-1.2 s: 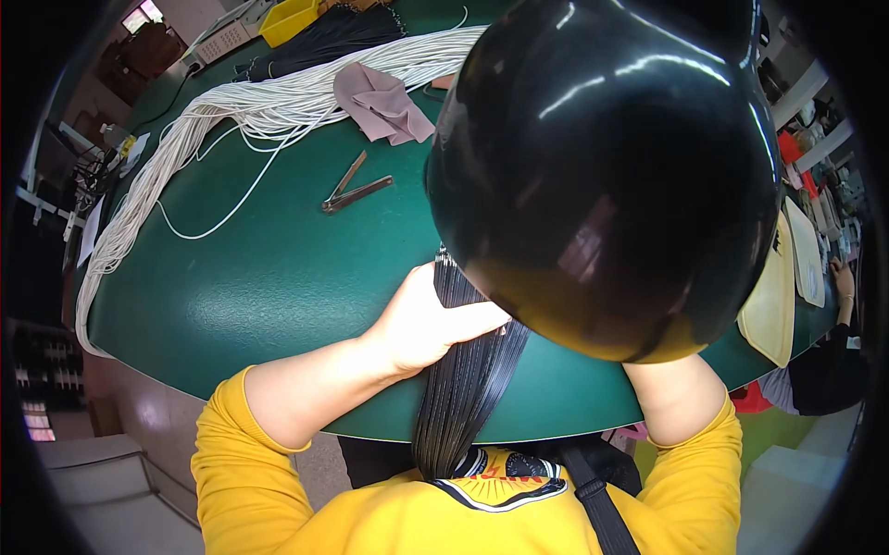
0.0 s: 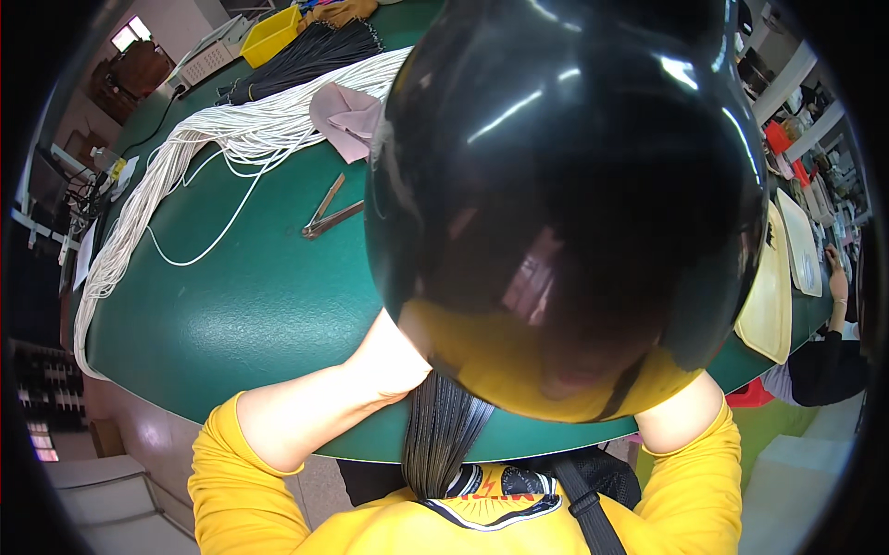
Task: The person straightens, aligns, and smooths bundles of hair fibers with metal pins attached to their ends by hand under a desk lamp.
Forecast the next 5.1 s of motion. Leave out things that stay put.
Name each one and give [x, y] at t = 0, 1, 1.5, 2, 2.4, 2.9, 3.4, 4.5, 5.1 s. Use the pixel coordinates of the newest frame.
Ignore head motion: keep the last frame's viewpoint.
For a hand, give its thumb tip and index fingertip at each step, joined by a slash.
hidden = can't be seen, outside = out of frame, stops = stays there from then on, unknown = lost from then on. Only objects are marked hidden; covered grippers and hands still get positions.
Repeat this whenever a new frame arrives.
bundle of black fibers with metal pins: [447, 409] [452, 384] [451, 360] [454, 344] [453, 336] [444, 328] [441, 341] [447, 359] [453, 385]
left hand: [471, 334]/[469, 302] [462, 328]/[463, 310] [449, 317]/[453, 302] [451, 317]/[457, 287] [449, 308]/[455, 284] [447, 303]/[451, 280] [452, 310]/[454, 288] [459, 321]/[456, 302] [484, 329]/[490, 304]
right hand: [518, 346]/[467, 296] [473, 269]/[478, 290] [455, 291]/[463, 292] [462, 279]/[473, 286] [465, 254]/[468, 269] [456, 248]/[462, 266] [456, 260]/[466, 273] [463, 256]/[466, 272] [538, 240]/[516, 240]

